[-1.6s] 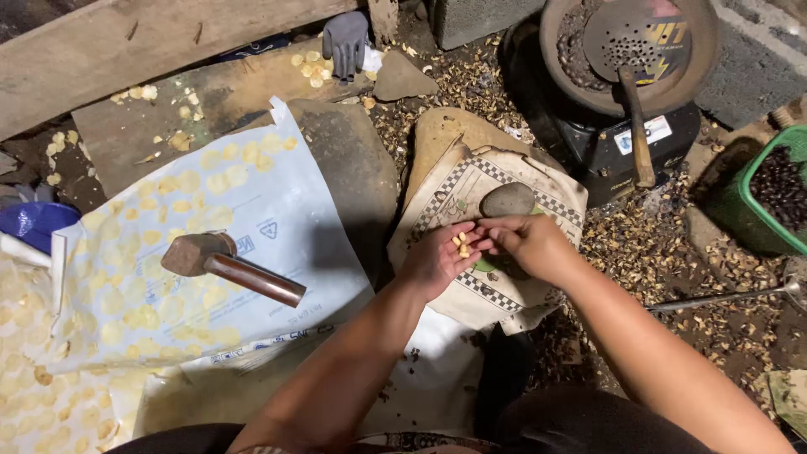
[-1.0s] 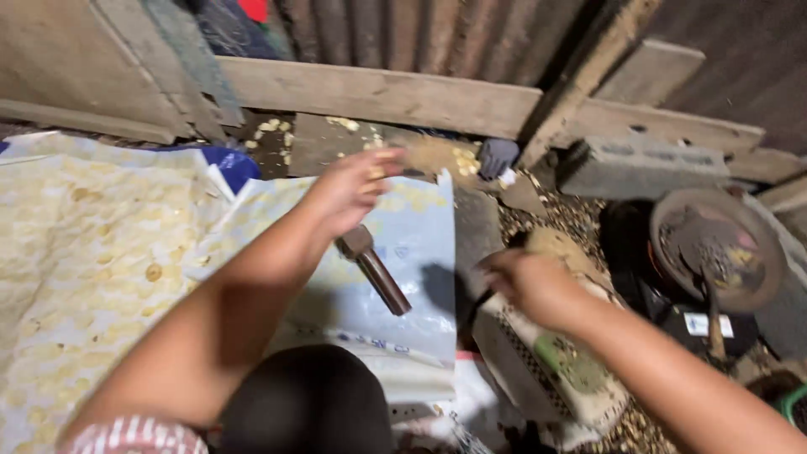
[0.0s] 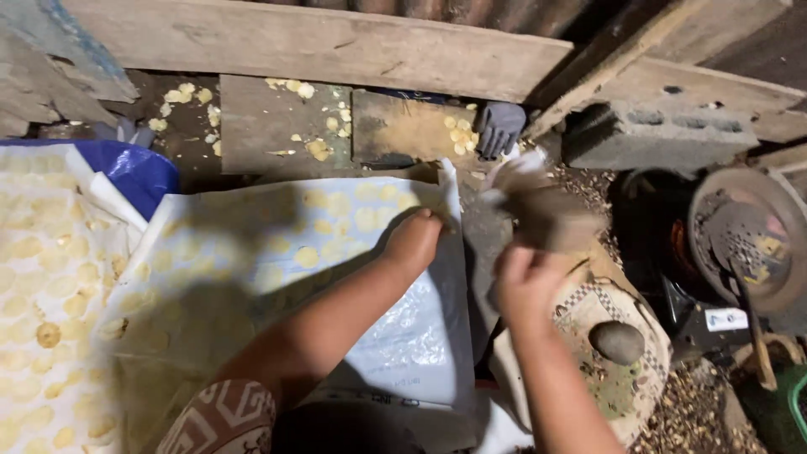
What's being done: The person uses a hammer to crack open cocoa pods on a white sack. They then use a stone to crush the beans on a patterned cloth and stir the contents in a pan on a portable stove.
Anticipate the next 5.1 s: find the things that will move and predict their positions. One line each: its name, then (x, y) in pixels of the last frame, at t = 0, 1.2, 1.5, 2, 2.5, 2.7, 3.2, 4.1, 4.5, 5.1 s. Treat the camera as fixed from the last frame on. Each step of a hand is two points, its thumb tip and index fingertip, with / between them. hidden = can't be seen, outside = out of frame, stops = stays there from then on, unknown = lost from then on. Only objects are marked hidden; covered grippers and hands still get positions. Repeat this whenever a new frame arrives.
hammer with a blocky metal head and brown handle: (545, 227) (511, 216) (468, 235) (455, 227) (525, 218) (428, 234) (436, 229) (397, 232) (399, 244) (396, 225)
left hand: (432, 231)/(436, 229) (423, 237)/(422, 231) (408, 226)/(409, 220) (373, 246)/(371, 226) (411, 232)/(401, 206) (334, 218)/(348, 194) (349, 249)/(353, 244) (322, 248)/(301, 215) stops
right hand: (507, 240)/(514, 250) (490, 237)/(503, 243) (444, 246)/(465, 253) (439, 245)/(469, 243) (488, 235)/(495, 267) (419, 258)/(447, 257) (416, 242)/(444, 240) (392, 252)/(416, 247) (388, 263)/(416, 260) (392, 245)/(418, 234)

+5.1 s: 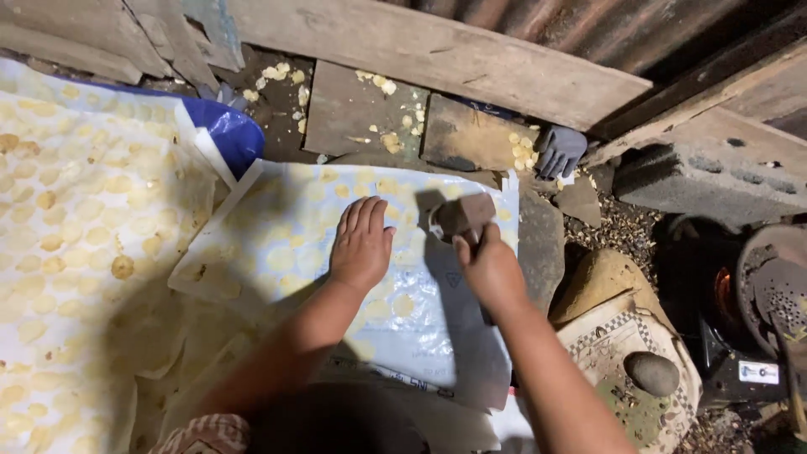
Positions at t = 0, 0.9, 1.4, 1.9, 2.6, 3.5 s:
hammer with a blocky metal head and brown handle: (465, 224) (472, 316) stops
perforated round spatula with wooden handle: (782, 325) (782, 325) (796, 338) outside outside outside
left hand: (394, 229)/(384, 201) (356, 273)/(351, 231) (418, 275)/(429, 262) (489, 386)/(506, 373) (469, 391)/(473, 381) (447, 373)/(452, 368)
right hand: (460, 241)/(483, 237) (612, 360)/(614, 344) (775, 379)/(758, 388) outside outside outside

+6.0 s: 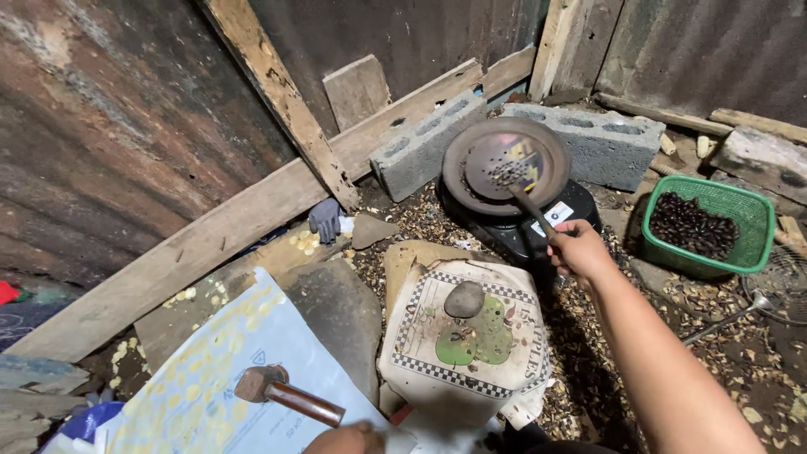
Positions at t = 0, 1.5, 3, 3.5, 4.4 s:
round grey stone: (464, 299) (464, 299) (464, 299) (483, 310) (471, 332)
perforated round spatula with wooden handle: (514, 188) (551, 145) (515, 186) stops
left hand: (377, 450)/(383, 453) (436, 311)/(440, 312) (432, 327)/(429, 322) (454, 339)/(447, 328) (443, 333)/(437, 327)
right hand: (551, 236)/(558, 232) (585, 213)/(591, 201) (466, 346)/(475, 344) (482, 325)/(476, 299) (466, 344)/(470, 322)

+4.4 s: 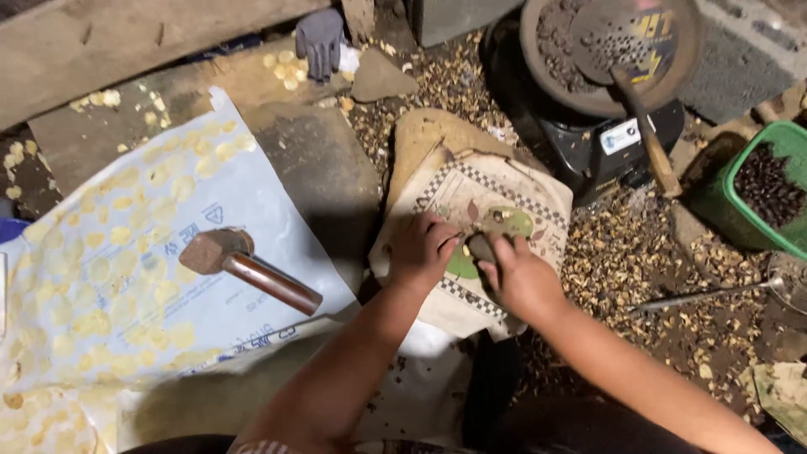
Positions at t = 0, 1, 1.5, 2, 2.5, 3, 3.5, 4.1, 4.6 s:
round grey stone: (484, 248) (468, 229) (468, 223) (436, 232) (440, 230) (490, 225) (464, 211) (504, 207) (516, 216)
left hand: (454, 243)/(449, 234) (446, 245)/(441, 229) (429, 241)/(427, 232) (415, 247)/(412, 249) (427, 255)/(428, 247) (457, 242)/(446, 204) (453, 263)/(426, 217) (454, 264)/(427, 215) (437, 228)/(434, 225)
right hand: (481, 265)/(492, 239) (467, 249)/(473, 219) (468, 238)/(475, 213) (446, 248)/(442, 216) (444, 247)/(446, 221) (493, 242)/(499, 214) (468, 227)/(469, 197) (503, 227)/(500, 194) (471, 248)/(476, 240)

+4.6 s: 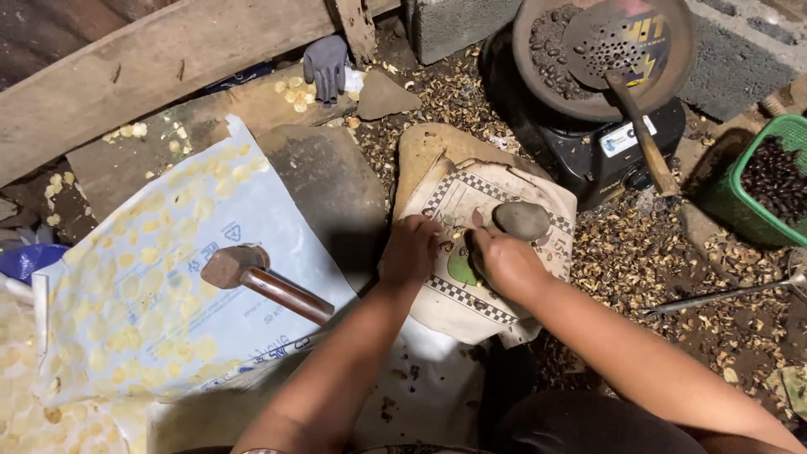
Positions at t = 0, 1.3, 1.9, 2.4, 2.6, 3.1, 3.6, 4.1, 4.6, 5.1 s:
hammer with a blocky metal head and brown handle: (261, 280) (261, 280) (257, 264) (216, 121) (253, 183) (263, 178) (223, 161) (250, 201) (228, 200) (197, 217)
left hand: (442, 236)/(440, 233) (330, 221)/(348, 208) (212, 232)/(219, 223) (258, 195)/(257, 189) (234, 214)/(232, 202) (203, 237)/(199, 229) (228, 206)/(218, 188) (205, 249)/(191, 234) (200, 245)/(192, 241) (191, 233)/(189, 225)
right hand: (477, 254)/(482, 246) (473, 256)/(470, 225) (255, 285)/(280, 266) (219, 160)/(239, 183) (261, 197)/(287, 181) (266, 191)/(294, 180) (226, 183)/(259, 178) (255, 218)/(281, 199) (238, 216)/(263, 200) (215, 225)/(236, 213)

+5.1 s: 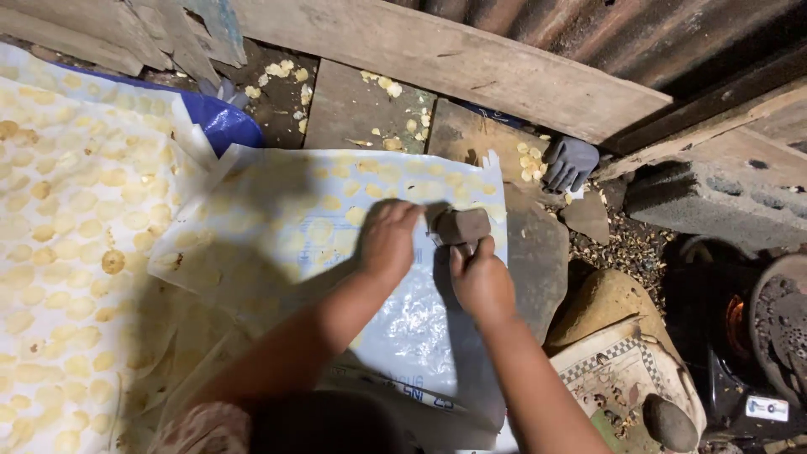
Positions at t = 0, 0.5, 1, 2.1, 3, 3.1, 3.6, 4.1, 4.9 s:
hammer with a blocky metal head and brown handle: (463, 235) (479, 222) (526, 215) (431, 302) (462, 339) stops
perforated round spatula with wooden handle: (800, 350) (800, 350) (800, 350) (800, 350) (801, 357) outside (803, 379) outside outside
left hand: (415, 226)/(419, 219) (399, 242)/(399, 235) (413, 240)/(416, 217) (371, 250)/(356, 219) (431, 301)/(425, 264) (476, 370)/(477, 335) (473, 414)/(488, 391) (470, 421)/(486, 407) (468, 423)/(481, 408)
right hand: (465, 249)/(487, 251) (462, 242)/(486, 247) (493, 241)/(503, 223) (422, 324)/(453, 310) outside outside outside outside outside

